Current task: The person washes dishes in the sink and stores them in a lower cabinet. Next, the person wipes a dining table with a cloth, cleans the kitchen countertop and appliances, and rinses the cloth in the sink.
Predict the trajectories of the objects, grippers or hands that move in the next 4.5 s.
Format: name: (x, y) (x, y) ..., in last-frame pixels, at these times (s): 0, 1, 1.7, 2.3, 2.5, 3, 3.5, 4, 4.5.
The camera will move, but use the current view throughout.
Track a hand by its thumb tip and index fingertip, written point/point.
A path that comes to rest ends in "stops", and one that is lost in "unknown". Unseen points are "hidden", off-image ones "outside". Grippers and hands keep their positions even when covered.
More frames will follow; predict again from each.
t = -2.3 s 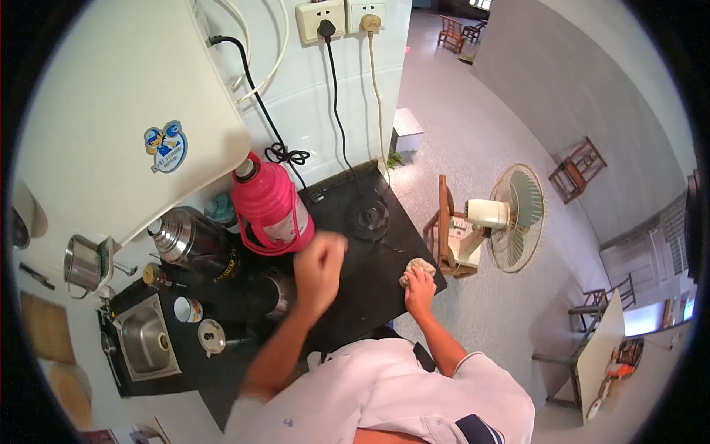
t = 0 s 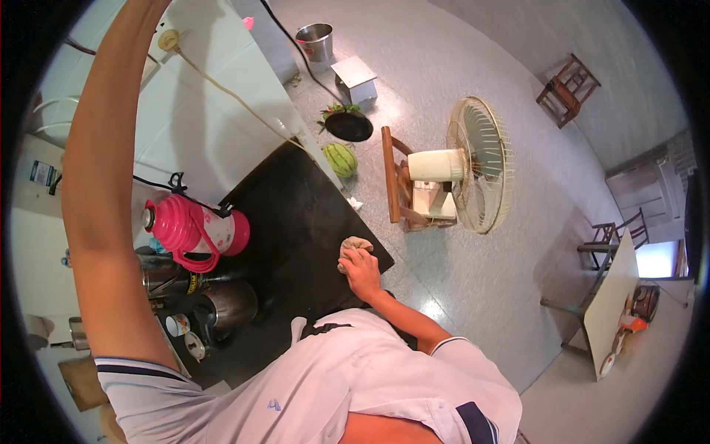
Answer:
beige cleaning cloth: (354, 249) (326, 204) (355, 199) (348, 218) (343, 228) (334, 235) (312, 268) (257, 262) (357, 262)
round black kettle base with cord: (348, 125) (320, 189) (328, 185) (323, 197) (320, 205) (316, 208) (318, 220) (324, 228) (340, 240)
right hand: (348, 269)/(342, 261) (338, 196)/(325, 187) (342, 182)/(322, 175) (343, 199)/(321, 190) (338, 208)/(315, 199) (321, 215)/(303, 208) (316, 226)/(289, 226) (303, 236)/(279, 241) (341, 234)/(323, 242)

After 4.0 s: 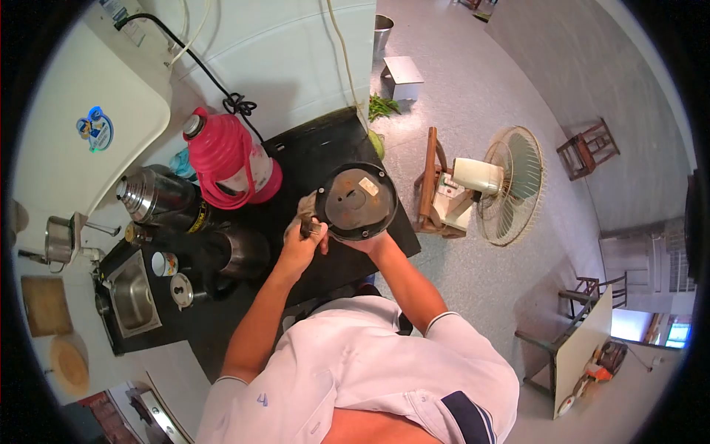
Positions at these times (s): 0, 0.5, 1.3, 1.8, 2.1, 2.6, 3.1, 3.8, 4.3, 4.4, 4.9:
beige cleaning cloth: (307, 208) (405, 235) (384, 232) (375, 243) (377, 215) (355, 171) (347, 250) (353, 154) (352, 221) (341, 214) (303, 196)
round black kettle base with cord: (357, 201) (367, 217) (346, 216) (321, 232) (306, 250) (299, 267) (279, 272) (287, 280) (289, 270) stops
left hand: (326, 224)/(323, 239) (327, 242)/(323, 242) (321, 238)/(312, 231) (292, 248)/(288, 237) (281, 272)/(276, 267) (280, 292)/(273, 289) (264, 296)/(254, 297) (271, 304)/(262, 303) (272, 292)/(264, 290) stops
right hand: (367, 194)/(339, 192) (396, 205)/(378, 207) (387, 212)/(364, 207) (386, 219)/(366, 222) (371, 239)/(371, 224) (360, 191)/(359, 172) (348, 284)/(338, 263) (359, 176)/(362, 158) (353, 218)/(351, 210) (346, 206)/(345, 200) (309, 217)/(302, 198)

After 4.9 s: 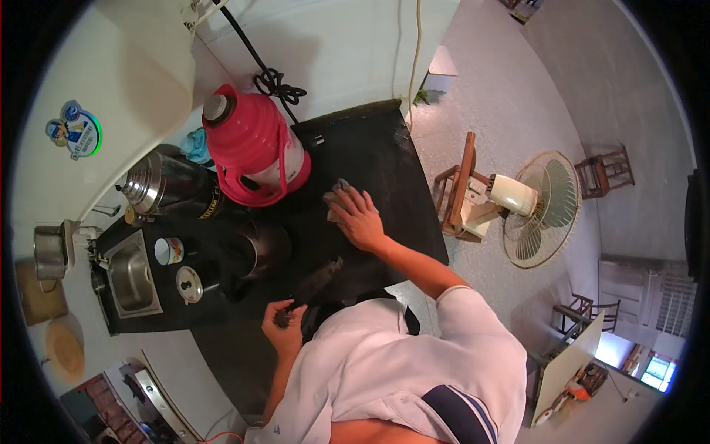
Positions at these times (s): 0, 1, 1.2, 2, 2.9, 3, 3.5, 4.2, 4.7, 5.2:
beige cleaning cloth: (337, 196) (398, 118) (407, 144) (453, 258) (347, 166) (339, 155) (369, 123) (410, 155) (403, 215) (312, 224)
round black kettle base with cord: (318, 281) (307, 297) (310, 302) (331, 294) (317, 273) (317, 272) (325, 270) (316, 301) (313, 318) (305, 336)
left hand: (302, 306)/(291, 305) (290, 324)/(279, 323) (291, 322)/(280, 320) (304, 305)/(294, 301) (303, 301)/(291, 299) (304, 302)/(292, 301) (307, 302)/(295, 300) (298, 320)/(290, 317) (299, 324)/(292, 321) (289, 340)/(282, 338)
right hand: (342, 219)/(337, 199) (397, 134)/(400, 121) (409, 159)/(412, 144) (460, 259)/(454, 252) (317, 165)/(313, 155) (314, 157)/(309, 145) (366, 130)/(358, 122) (410, 174)/(409, 157) (404, 225)/(403, 210) (318, 235)/(304, 225)

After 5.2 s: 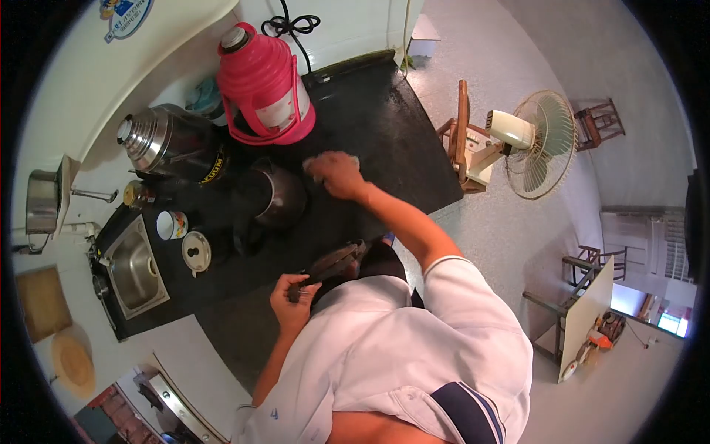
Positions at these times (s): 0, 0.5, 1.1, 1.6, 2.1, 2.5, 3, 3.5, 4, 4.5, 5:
beige cleaning cloth: (324, 166) (445, 154) (456, 240) (468, 270) (472, 257) (475, 267) (465, 226) (297, 312) (204, 359) (154, 320) (141, 297)
round black kettle base with cord: (337, 261) (358, 251) (394, 155) (392, 118) (395, 110) (383, 118) (384, 116) (384, 116) (384, 116) (384, 116) hidden
left hand: (315, 281)/(307, 280) (330, 271)/(321, 268) (361, 158)/(352, 163) (369, 118)/(358, 122) (366, 107)/(357, 115) (356, 118)/(350, 127) (342, 162)/(326, 158) (287, 332)/(298, 318) (223, 396)/(228, 380) (154, 350)/(159, 338) (136, 299)/(140, 292)
right hand: (330, 177)/(316, 168) (441, 175)/(443, 158) (455, 242)/(459, 232) (469, 265)/(473, 260) (473, 254)/(475, 249) (477, 262)/(477, 259) (476, 221)/(463, 208) (297, 299)/(277, 295) (198, 350)/(191, 351) (150, 312)/(147, 312) (139, 290)/(140, 281)

